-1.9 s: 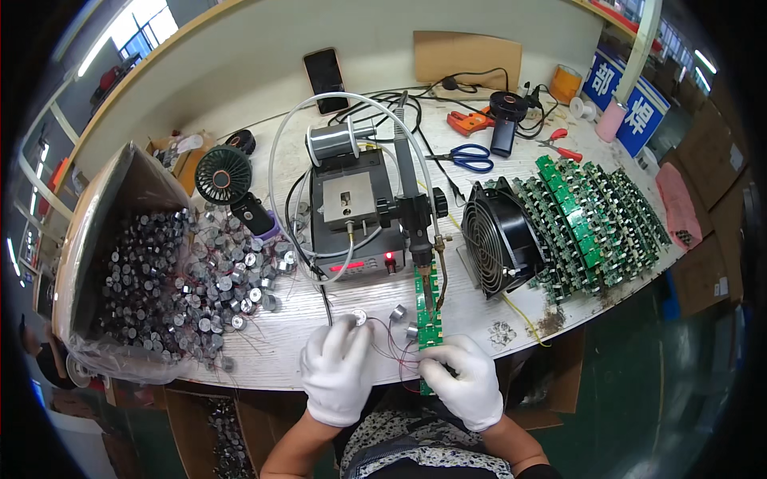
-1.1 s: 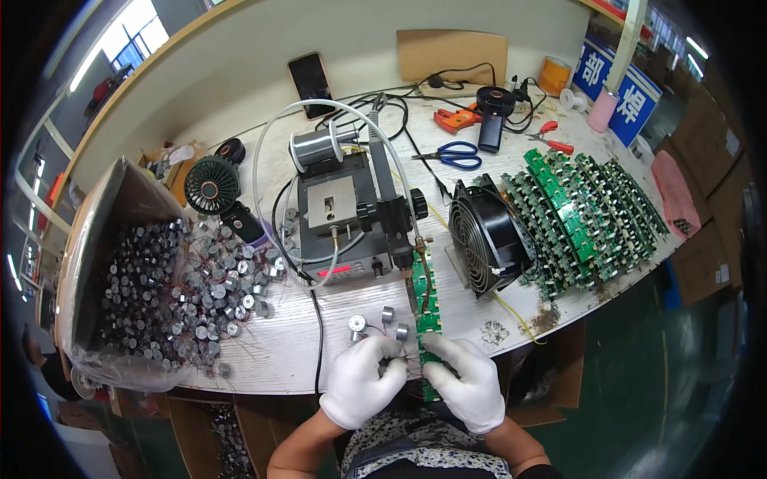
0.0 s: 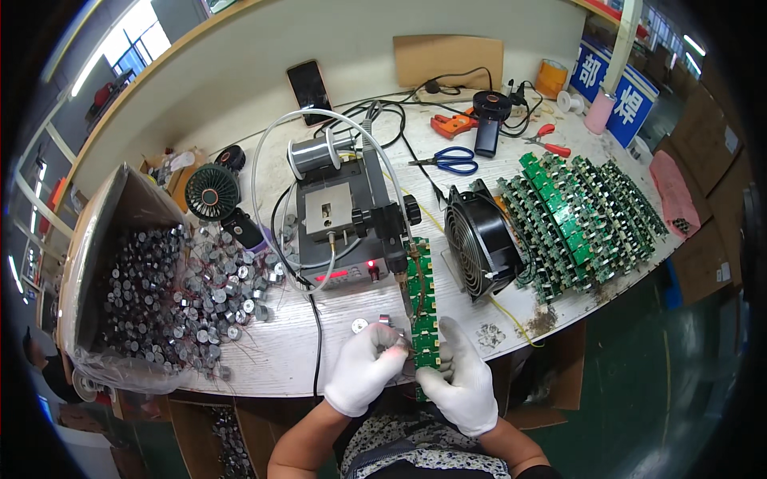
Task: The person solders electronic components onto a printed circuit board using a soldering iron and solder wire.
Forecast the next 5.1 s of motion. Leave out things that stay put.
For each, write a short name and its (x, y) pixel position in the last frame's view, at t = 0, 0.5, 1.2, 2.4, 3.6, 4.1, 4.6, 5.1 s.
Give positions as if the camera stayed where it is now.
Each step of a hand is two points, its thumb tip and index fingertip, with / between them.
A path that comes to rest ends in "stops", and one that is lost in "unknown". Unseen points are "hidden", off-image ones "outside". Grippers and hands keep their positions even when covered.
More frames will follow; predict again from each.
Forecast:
long green circuit board strip: (424, 321) (421, 308) (426, 298) (420, 311) (420, 315) (424, 327) (430, 332) (433, 332)
bunch of small silver motors: hidden hidden hidden hidden hidden hidden (273, 266) (289, 243)
left hand: (403, 349)/(400, 348) (397, 336)/(395, 335) (403, 327)/(397, 327) (398, 337)/(394, 340) (399, 336)/(394, 341) (404, 350)/(406, 352) (278, 286)/(272, 277) (291, 239)/(297, 228)
right hand: (421, 373)/(445, 318) (417, 360)/(440, 307) (419, 349)/(444, 296) (417, 364)/(440, 310) (418, 364)/(436, 311) (427, 369)/(443, 320) (437, 368)/(448, 321) (440, 368)/(450, 322)

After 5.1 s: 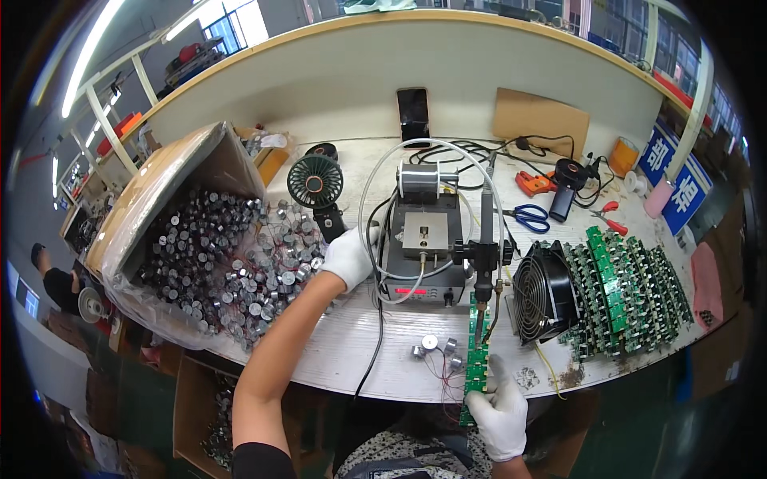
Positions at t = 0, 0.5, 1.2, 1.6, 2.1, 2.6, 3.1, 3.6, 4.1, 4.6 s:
dark green handheld fan with purple base: (321, 200) (321, 200) (321, 200) (329, 201) (327, 193) (336, 194) (312, 214) stops
small silver motor with wires: hidden hidden hidden hidden hidden hidden hidden hidden (363, 316) (417, 386)
bunch of small silver motors: (363, 249) (355, 299) (340, 310) stops
left hand: (368, 246)/(375, 238) (364, 293)/(363, 279) (341, 246)/(322, 236) (341, 229)/(336, 213) (338, 223)/(332, 211) (343, 224)/(334, 209) (321, 246)/(319, 229) (308, 268)/(303, 258) (371, 338)/(379, 322) (426, 392)/(414, 373)
right hand: (475, 397)/(494, 359) (476, 397)/(496, 359) (475, 397)/(493, 359) (476, 395)/(493, 358) (475, 392)/(492, 358) (475, 393)/(492, 358) (477, 392)/(493, 357) (477, 395)/(494, 359) (471, 397)/(478, 371) (456, 404)/(461, 386)

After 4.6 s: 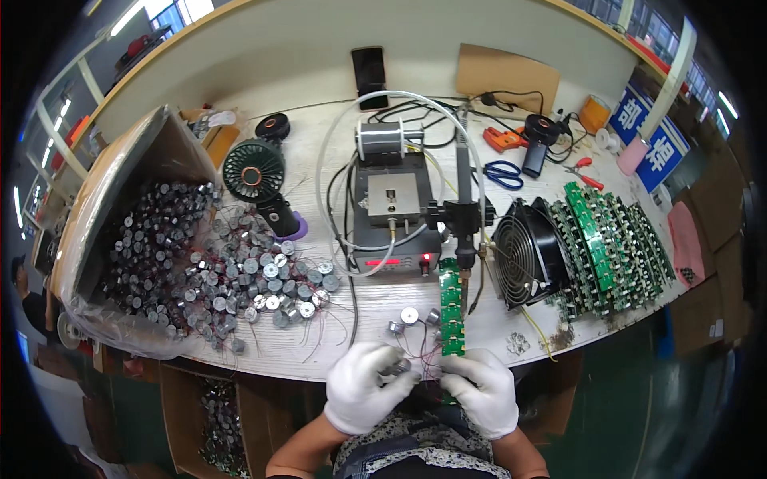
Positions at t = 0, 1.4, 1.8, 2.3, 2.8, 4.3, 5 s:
small silver motor with wires: (401, 366) (385, 342) (378, 331) (379, 331) (383, 332) hidden hidden
left hand: (413, 372)/(396, 353) (432, 375)/(436, 362) (425, 352)/(425, 343) (429, 354)/(424, 352) (429, 356)/(425, 350) (436, 364)/(434, 356) (433, 348)/(427, 340)
right hand: (446, 380)/(448, 360) (445, 377)/(448, 364) (452, 374)/(461, 344) (451, 373)/(456, 344) (452, 374)/(453, 349) (451, 374)/(453, 350) (451, 379)/(463, 344)

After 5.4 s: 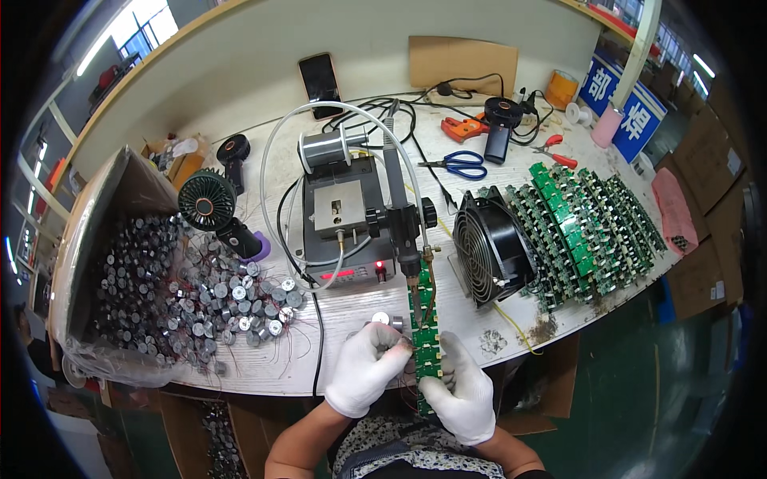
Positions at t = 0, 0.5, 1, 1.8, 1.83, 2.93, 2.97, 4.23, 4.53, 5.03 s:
long green circuit board strip: (425, 336) (428, 323) (432, 320) (426, 330) (426, 330) (431, 326) (431, 325) (426, 341) (428, 339) (431, 348)
left hand: (406, 346)/(402, 346) (407, 334)/(404, 336) (407, 334)/(399, 339) (406, 336)/(398, 335) (406, 337)/(397, 336) (410, 336)/(400, 335) (409, 336)/(399, 336) (405, 335)/(401, 339) (406, 343)/(403, 344) (297, 344)/(296, 337)
right hand: (423, 382)/(444, 334) (423, 370)/(445, 323) (424, 368)/(450, 321) (424, 375)/(444, 329) (424, 375)/(444, 329) (425, 374)/(444, 332) (424, 374)/(445, 332) (428, 360)/(443, 312) (431, 360)/(440, 315) (439, 370)/(437, 345)

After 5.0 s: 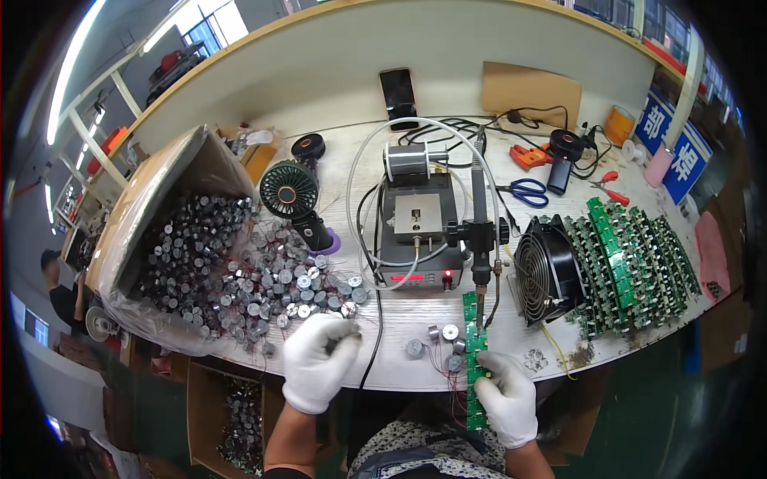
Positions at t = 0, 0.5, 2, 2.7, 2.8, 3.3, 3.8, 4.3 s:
small silver motor with wires: (349, 309) (350, 307) (408, 336) (408, 332) (406, 333) hidden hidden hidden
left hand: (355, 337)/(356, 330) (361, 321)/(363, 317) (450, 366)/(450, 358) (453, 358)/(449, 351) (454, 360)/(447, 354) (454, 349)/(448, 347) (461, 341)/(452, 341) (465, 342)/(454, 341)
right hand: (480, 381)/(482, 357) (478, 382)/(477, 361) (473, 386)/(477, 358) (470, 390)/(490, 349) (470, 390)/(493, 348) (471, 384)/(495, 344) (473, 378)/(498, 338) (472, 380)/(498, 339)

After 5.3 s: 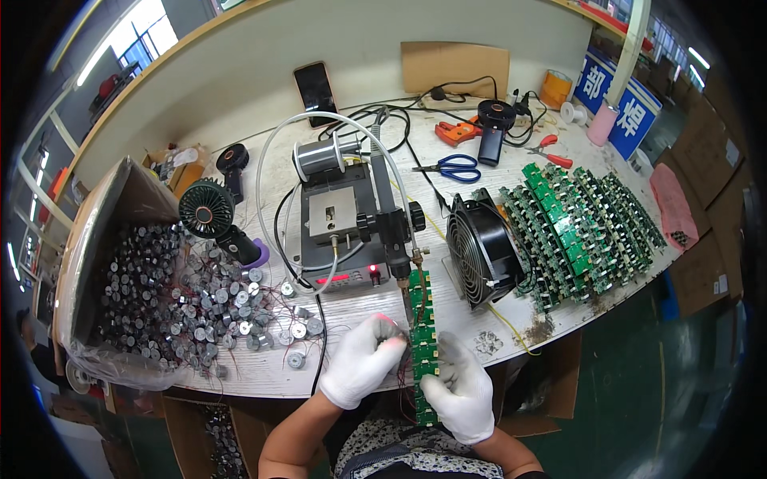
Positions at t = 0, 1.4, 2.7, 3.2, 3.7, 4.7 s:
long green circuit board strip: (424, 347) (424, 349) (419, 351) (411, 355) (414, 357) (418, 358)
small silver motor with wires: (296, 359) (296, 359) (307, 366) (398, 383) (348, 342) (350, 329)
left hand: (401, 343)/(399, 344) (402, 341)/(398, 339) (312, 367)/(303, 348) (408, 394)/(384, 352) (355, 366)/(355, 355) (388, 361)/(387, 356)
right hand: (425, 378)/(439, 335) (426, 377)/(440, 334) (425, 371)/(418, 360) (414, 380)/(412, 369) (415, 378)/(416, 372) (419, 373)/(420, 343)

